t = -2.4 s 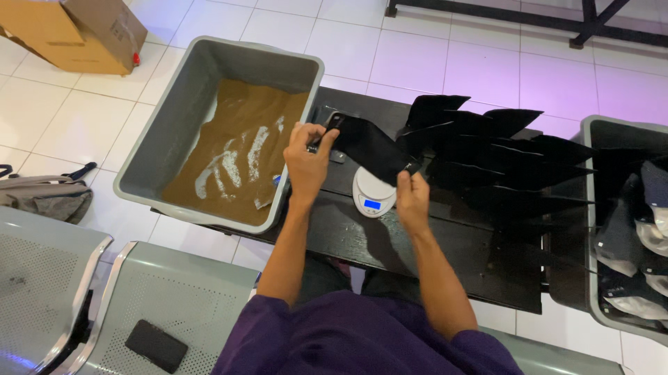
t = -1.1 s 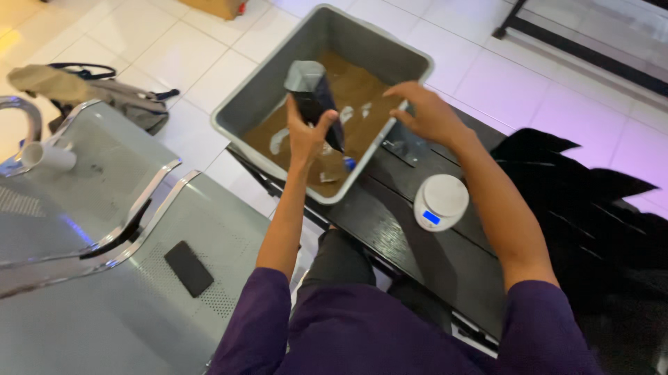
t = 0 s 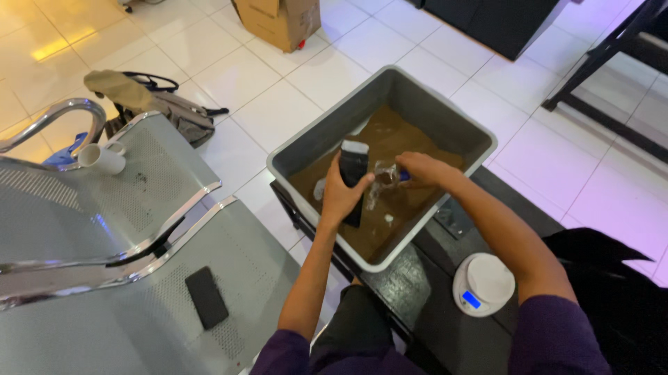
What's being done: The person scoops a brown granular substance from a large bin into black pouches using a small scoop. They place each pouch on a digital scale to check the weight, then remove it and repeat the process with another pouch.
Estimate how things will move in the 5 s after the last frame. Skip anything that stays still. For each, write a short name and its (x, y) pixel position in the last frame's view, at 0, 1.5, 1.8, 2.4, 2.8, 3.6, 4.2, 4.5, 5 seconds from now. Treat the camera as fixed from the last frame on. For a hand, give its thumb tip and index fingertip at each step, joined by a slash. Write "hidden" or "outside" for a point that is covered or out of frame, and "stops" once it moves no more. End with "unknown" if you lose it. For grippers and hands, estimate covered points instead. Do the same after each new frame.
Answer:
black stand-up pouch: (353, 179) (354, 177) (347, 166) (347, 166) (345, 164) (355, 164) (355, 165) (358, 167) (382, 176)
clear scoop with blue cap: (387, 175) hidden hidden hidden hidden hidden (392, 159) (396, 156) (404, 150)
left hand: (374, 173)/(340, 151) (376, 170)/(338, 152) (369, 160)/(330, 147) (367, 161)/(329, 146) (366, 163)/(329, 145) (376, 166)/(340, 144) (375, 167)/(340, 144) (378, 170)/(342, 145) (397, 193)/(374, 149)
right hand: (400, 189)/(395, 165) (387, 167)/(389, 167) (366, 191)/(362, 177) (329, 177)/(337, 153) (338, 196)/(336, 181) (415, 146)/(414, 129) (402, 171)/(395, 156) (416, 137)/(414, 133) (423, 162)/(425, 163)

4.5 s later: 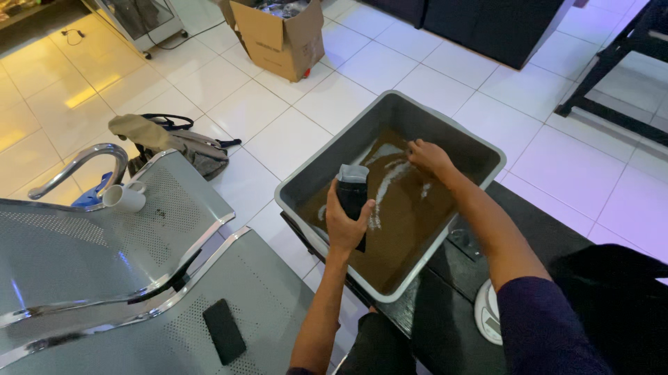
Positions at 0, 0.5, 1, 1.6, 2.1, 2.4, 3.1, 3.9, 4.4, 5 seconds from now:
black stand-up pouch: (353, 198) (377, 206) (371, 201) (371, 201) (358, 196) (358, 191) (360, 193) (381, 204) (361, 188) (366, 190)
clear scoop with blue cap: (396, 180) (403, 174) (410, 168) (400, 201) (399, 215) (402, 204) (411, 205) (391, 185) (389, 218) (407, 197)
left hand: (373, 200)/(336, 177) (393, 223)/(368, 179) (389, 214)/(360, 175) (387, 212)/(358, 175) (379, 203)/(342, 172) (376, 199)/(341, 170) (380, 203)/(344, 171) (391, 224)/(372, 181) (379, 201)/(344, 171) (382, 205)/(349, 172)
right hand: (416, 159)/(413, 155) (425, 183)/(428, 184) (412, 179)/(417, 167) (412, 210)/(408, 196) (404, 222)/(410, 217) (406, 201)/(410, 197) (410, 211)/(407, 208) (400, 196)/(397, 182) (398, 222)/(395, 215) (421, 200)/(416, 195)

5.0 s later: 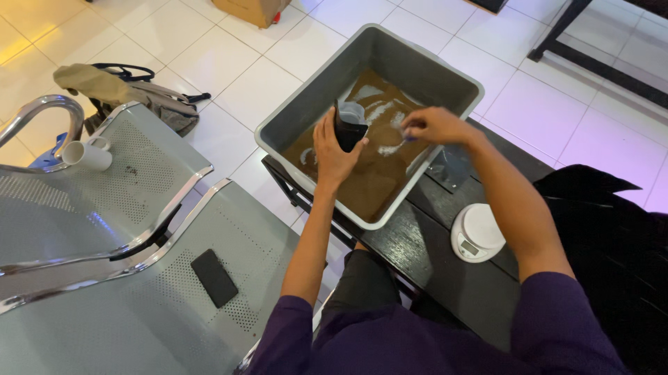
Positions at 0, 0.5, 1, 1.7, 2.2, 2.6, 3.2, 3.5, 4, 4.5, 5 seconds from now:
black stand-up pouch: (351, 127) (365, 139) (357, 132) (356, 131) (359, 134) (358, 137) (353, 130) (354, 130) (359, 134) (355, 135) (351, 129)
clear scoop with blue cap: (391, 134) (382, 115) (400, 114) (386, 149) (392, 97) (376, 113) (361, 180) (379, 159) (397, 93) (374, 100) (362, 185)
left hand: (368, 142)/(333, 108) (376, 161)/(356, 114) (371, 150)/(343, 110) (372, 150)/(341, 110) (371, 156)/(345, 114) (372, 156)/(346, 114) (371, 147)/(339, 109) (373, 148)/(341, 110) (372, 154)/(345, 113) (371, 154)/(344, 113) (370, 146)/(337, 109)
right hand: (405, 136)/(401, 132) (397, 112)/(395, 102) (410, 116)/(411, 103) (392, 146)/(385, 145) (410, 91)/(404, 85) (390, 107)/(383, 96) (362, 190)/(359, 180) (380, 158)/(376, 155) (412, 87)/(406, 79) (390, 95)/(383, 84) (360, 189)/(357, 183)

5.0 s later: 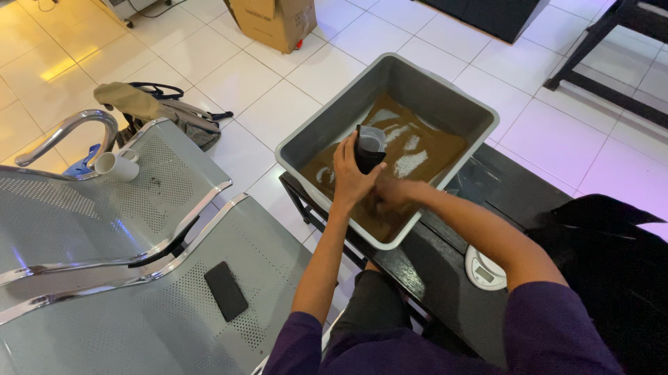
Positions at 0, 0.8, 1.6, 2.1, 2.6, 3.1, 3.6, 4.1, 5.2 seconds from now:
black stand-up pouch: (369, 150) (374, 153) (366, 149) (367, 149) (374, 152) (372, 152) (375, 146) (509, 231) (534, 259)
clear scoop with blue cap: (378, 205) (415, 112) (393, 157) (398, 186) (408, 112) (402, 123) (395, 208) stops
left hand: (387, 167)/(356, 131) (388, 172)/(361, 134) (384, 162)/(351, 131) (384, 163)/(353, 131) (387, 168)/(363, 133) (386, 167)/(358, 134) (402, 159)/(360, 127) (484, 228)/(488, 218) (506, 247)/(511, 244)
right hand: (375, 209)/(373, 203) (431, 104)/(425, 99) (402, 156)/(399, 150) (401, 184)/(396, 184) (429, 103)/(418, 101) (413, 129)/(410, 117) (389, 186)/(391, 173) (522, 258)/(528, 256) (537, 279)/(545, 277)

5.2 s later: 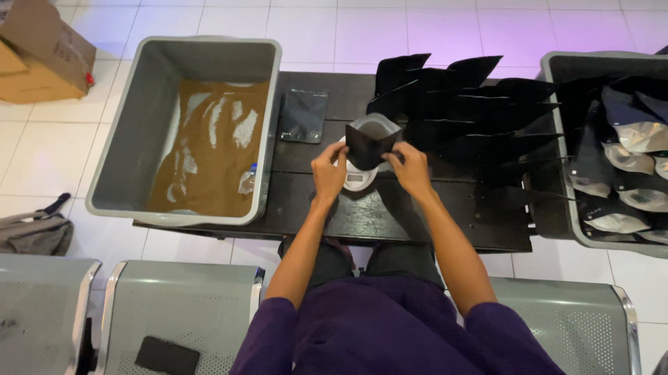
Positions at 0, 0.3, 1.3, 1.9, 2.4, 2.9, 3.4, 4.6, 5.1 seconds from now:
black stand-up pouch: (371, 143) (359, 144) (359, 144) (359, 144) (365, 156) (358, 162) (359, 158) (362, 154) (367, 148)
left hand: (345, 149)/(346, 143) (332, 154)/(328, 141) (312, 171)/(315, 165) (336, 147)/(328, 130) (355, 146)/(351, 141) (359, 155)/(352, 150) (362, 150)/(357, 146) (355, 143)/(361, 141) (359, 146)/(361, 142)
right hand: (386, 156)/(390, 151) (379, 159)/(380, 149) (390, 176)/(386, 172) (377, 155)/(384, 140) (379, 143)/(380, 142) (363, 157)/(373, 150) (361, 151)/(366, 150) (373, 145)/(374, 151) (372, 158)/(375, 139)

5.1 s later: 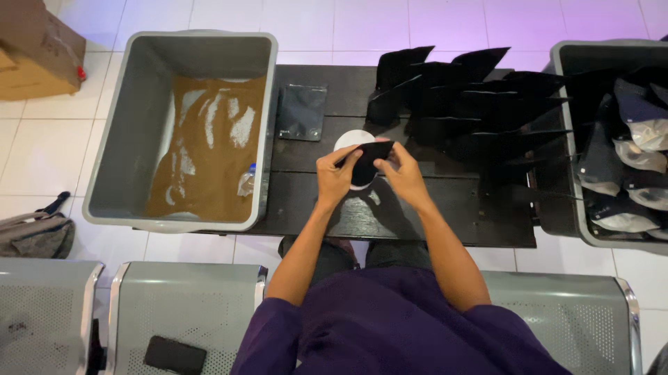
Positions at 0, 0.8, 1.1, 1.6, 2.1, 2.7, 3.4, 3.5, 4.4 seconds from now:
black stand-up pouch: (369, 160) (465, 168) (511, 155) (511, 155) hidden hidden hidden hidden hidden
black stand-up pouch: (302, 111) (302, 111) (302, 111) (302, 111) (302, 111) (299, 117) (327, 133) (310, 127) (277, 132)
left hand: (361, 150)/(362, 146) (430, 159)/(436, 154) (460, 162)/(473, 152) (423, 156)/(423, 136) (288, 182)/(278, 168) (291, 177)/(284, 163) (284, 159)/(288, 155) (283, 158)/(284, 153) (310, 160)/(307, 154)
right hand: (374, 161)/(377, 141) (455, 160)/(446, 153) (489, 169)/(520, 151) (434, 164)/(443, 149) (296, 129)/(292, 90) (302, 107)/(309, 115) (337, 125)/(351, 96) (316, 143)/(329, 113) (322, 147)/(311, 148)

